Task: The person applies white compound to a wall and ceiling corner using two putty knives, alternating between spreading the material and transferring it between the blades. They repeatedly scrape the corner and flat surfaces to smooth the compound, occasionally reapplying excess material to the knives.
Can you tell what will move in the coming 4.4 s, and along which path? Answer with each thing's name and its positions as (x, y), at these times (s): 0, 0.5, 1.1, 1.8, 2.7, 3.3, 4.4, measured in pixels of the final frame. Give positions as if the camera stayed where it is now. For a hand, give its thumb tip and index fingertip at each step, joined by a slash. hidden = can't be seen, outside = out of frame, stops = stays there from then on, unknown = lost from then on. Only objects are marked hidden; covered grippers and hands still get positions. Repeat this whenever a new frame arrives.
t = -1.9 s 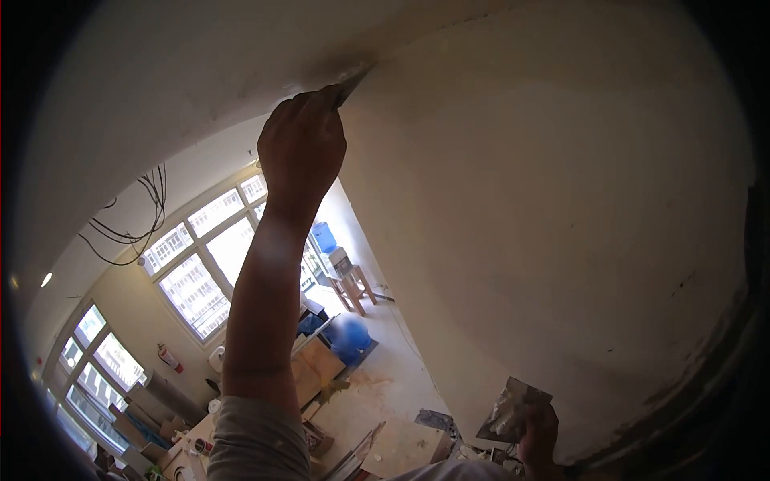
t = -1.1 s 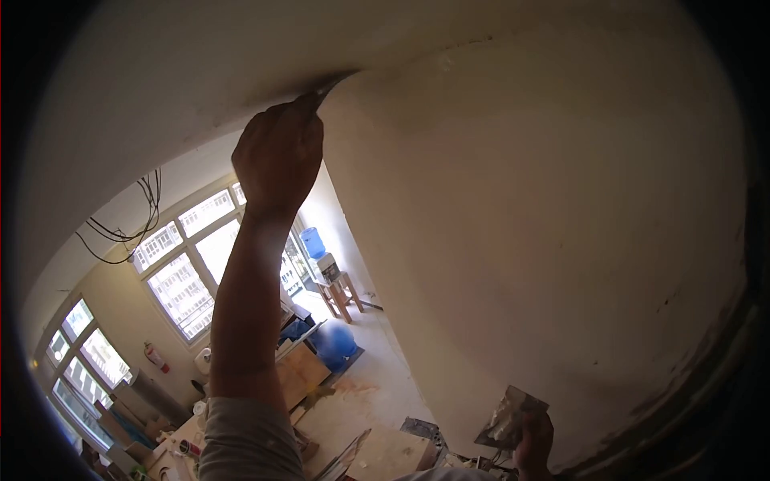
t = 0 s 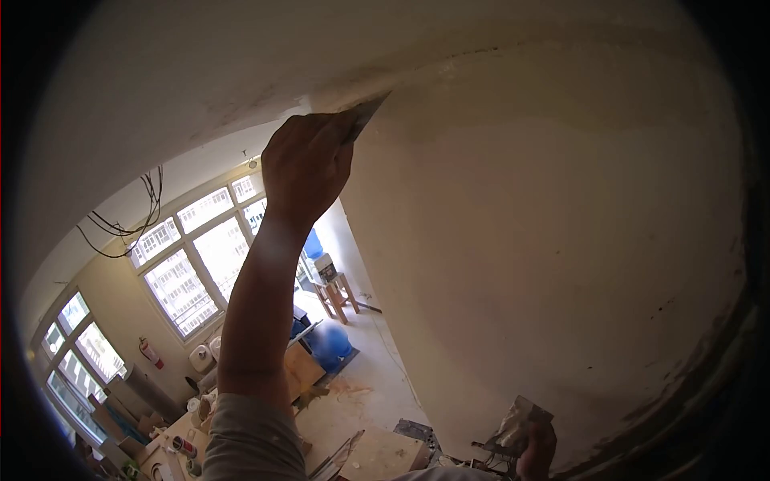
flat metal putty blade: (359, 115) (330, 126) (294, 161) (444, 424) (487, 397) (563, 121) (561, 73)
metal putty blade loaded with white compound: (519, 427) (517, 428) (518, 427) (475, 430) (532, 398) (543, 420) (555, 426)
left hand: (340, 129)/(350, 113) (315, 141)/(329, 120) (287, 184)/(278, 170) (445, 412)/(449, 415) (474, 400)/(472, 395) (535, 131)/(551, 123) (549, 86)/(553, 85)
right hand: (537, 423)/(528, 416) (535, 424)/(528, 416) (536, 422)/(526, 418) (485, 413)/(474, 415) (537, 407)/(540, 400) (551, 420)/(552, 410) (566, 424)/(563, 419)

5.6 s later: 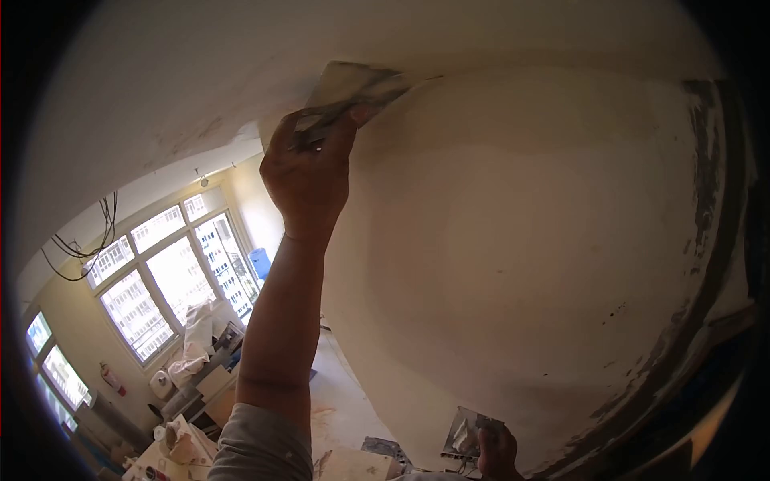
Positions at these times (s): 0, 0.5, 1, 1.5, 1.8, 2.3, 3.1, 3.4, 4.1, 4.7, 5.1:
flat metal putty blade: (349, 96) (277, 125) (269, 189) (299, 136) (314, 130) (344, 114) (551, 123) (357, 366) (387, 421) (373, 411) (385, 415)
metal putty blade loaded with white compound: (470, 434) (469, 438) (457, 441) (478, 425) (487, 427) (484, 432) (485, 431) (486, 426) (407, 423) (418, 428) (429, 421)
left hand: (360, 111)/(331, 113) (285, 131)/(262, 139) (248, 208)/(247, 195) (267, 152)/(274, 147) (287, 141)/(286, 143) (316, 133)/(318, 132) (543, 136)/(556, 124) (336, 375)/(325, 366) (384, 409)/(384, 415) (372, 397)/(380, 405) (381, 410)/(386, 411)
right hand: (482, 435)/(480, 429) (479, 436)/(479, 430) (466, 444)/(469, 435) (487, 423)/(484, 418) (497, 424)/(490, 420) (493, 429)/(487, 426) (492, 429)/(488, 424) (495, 421)/(488, 416) (420, 405)/(412, 416) (429, 417)/(425, 417) (430, 419)/(442, 407)

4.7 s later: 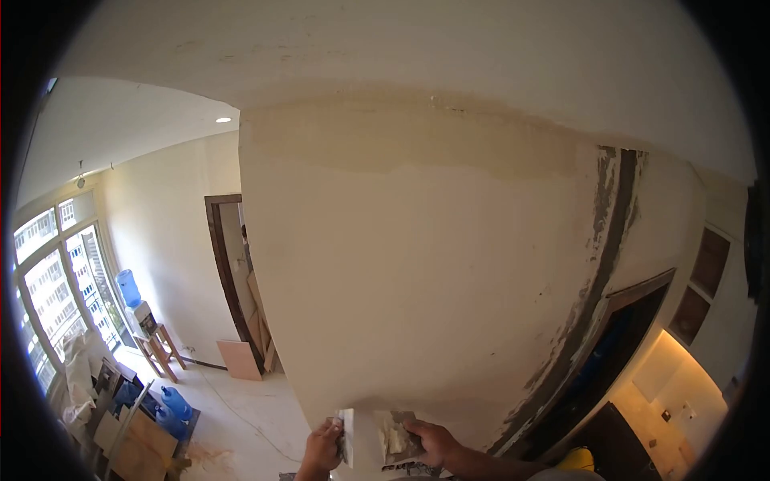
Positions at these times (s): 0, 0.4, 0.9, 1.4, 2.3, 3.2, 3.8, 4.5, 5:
flat metal putty blade: (343, 435) (350, 437) (371, 419) (399, 371) (501, 129) (505, 121) (472, 141) (490, 134) (563, 148)
metal putty blade loaded with white compound: (398, 437) (411, 424) (445, 383) (474, 393) (514, 357) (516, 357) (503, 377) (530, 375) (533, 370)
left hand: (337, 421)/(347, 427) (345, 434)/(347, 433) (368, 424)/(362, 424) (397, 370)/(402, 364) (495, 137)/(489, 132) (499, 124)/(489, 124) (472, 141)/(475, 139) (497, 136)/(498, 138) (571, 150)/(574, 150)
right hand: (407, 421)/(397, 424) (417, 420)/(413, 410) (460, 381)/(452, 371) (486, 392)/(478, 387) (528, 350)/(521, 345) (531, 351)/(520, 349) (510, 376)/(510, 364) (527, 371)/(530, 364) (534, 367)/(535, 363)

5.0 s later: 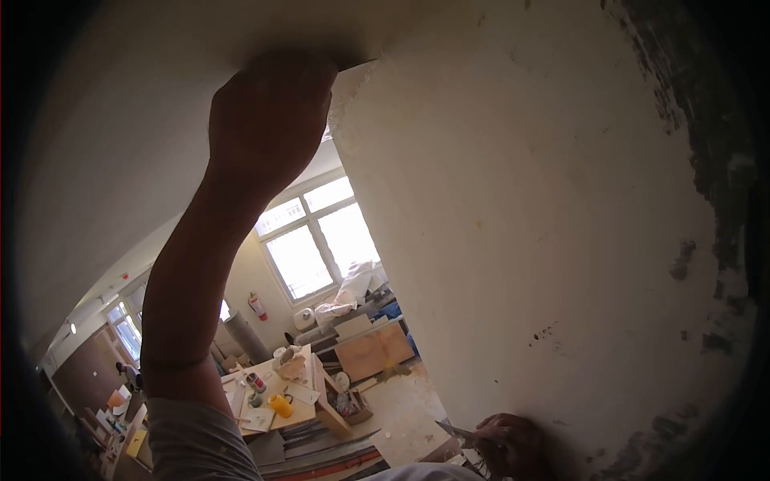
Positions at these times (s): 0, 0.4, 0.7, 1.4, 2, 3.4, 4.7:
flat metal putty blade: (346, 66) (339, 116) (331, 101) outside (361, 291) (399, 355) (386, 338)
metal putty blade loaded with white compound: (464, 435) (467, 433) (463, 430) (457, 434) (474, 429) (453, 369) (388, 343)
left hand: (317, 80)/(313, 82) (313, 128)/(314, 128) (310, 119)/(313, 115) (282, 31)/(269, 26) (353, 291)/(357, 282) (403, 341)/(411, 345) (389, 322)/(397, 330)
right hand: (480, 439)/(485, 436) (484, 435)/(489, 434) (476, 434)/(483, 429) (473, 434)/(480, 436) (485, 433)/(490, 429) (456, 360)/(465, 359) (393, 331)/(397, 336)

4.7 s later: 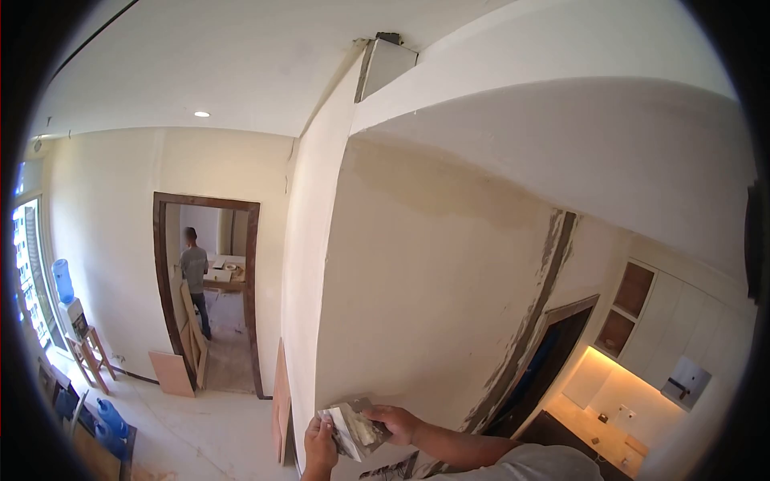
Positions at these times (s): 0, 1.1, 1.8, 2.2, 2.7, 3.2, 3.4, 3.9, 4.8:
flat metal putty blade: (342, 430) (341, 452) (333, 426) (380, 390) (404, 203) (412, 163) (408, 157) (415, 153) (407, 210)
metal putty blade loaded with white compound: (366, 424) (376, 428) (380, 382) (405, 378) (465, 349) (457, 354) (460, 352) (467, 346) (459, 351)
left hand: (326, 416)/(337, 417) (334, 438)/(331, 445) (333, 431)/(326, 429) (379, 399)/(376, 393) (384, 214)/(399, 200) (407, 170)/(400, 163) (404, 159)/(396, 158) (409, 154)/(411, 150) (411, 225)/(400, 221)
right hand: (366, 409)/(356, 416) (381, 412)/(371, 418) (392, 379)/(384, 368) (418, 379)/(410, 374) (477, 341)/(469, 334) (471, 348)/(467, 340) (472, 347)/(466, 342) (476, 337)/(470, 342) (470, 344)/(465, 338)

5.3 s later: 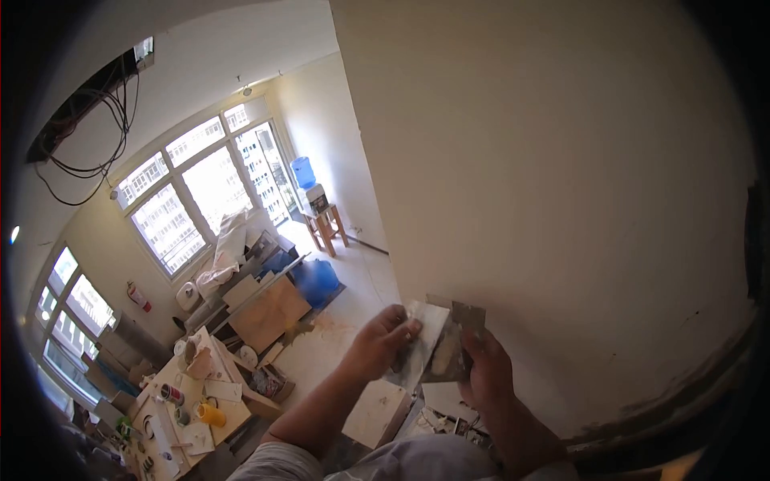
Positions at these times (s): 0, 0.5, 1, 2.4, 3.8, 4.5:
flat metal putty blade: (419, 343) (382, 339) (307, 25) outside (221, 31) (388, 375)
metal putty blade loaded with white compound: (452, 339) (458, 321) (591, 322) (581, 332) (581, 331) (435, 377)
left hand: (412, 320)/(416, 324) (374, 347)/(369, 341) (277, 47)/(282, 41) (322, 11)/(319, 8) (213, 54)/(201, 51) (383, 362)/(383, 364)
right hand: (468, 329)/(456, 321) (466, 327)/(463, 315) (608, 333)/(608, 318) (591, 344)/(596, 332) (594, 339)/(597, 322) (445, 370)/(437, 367)

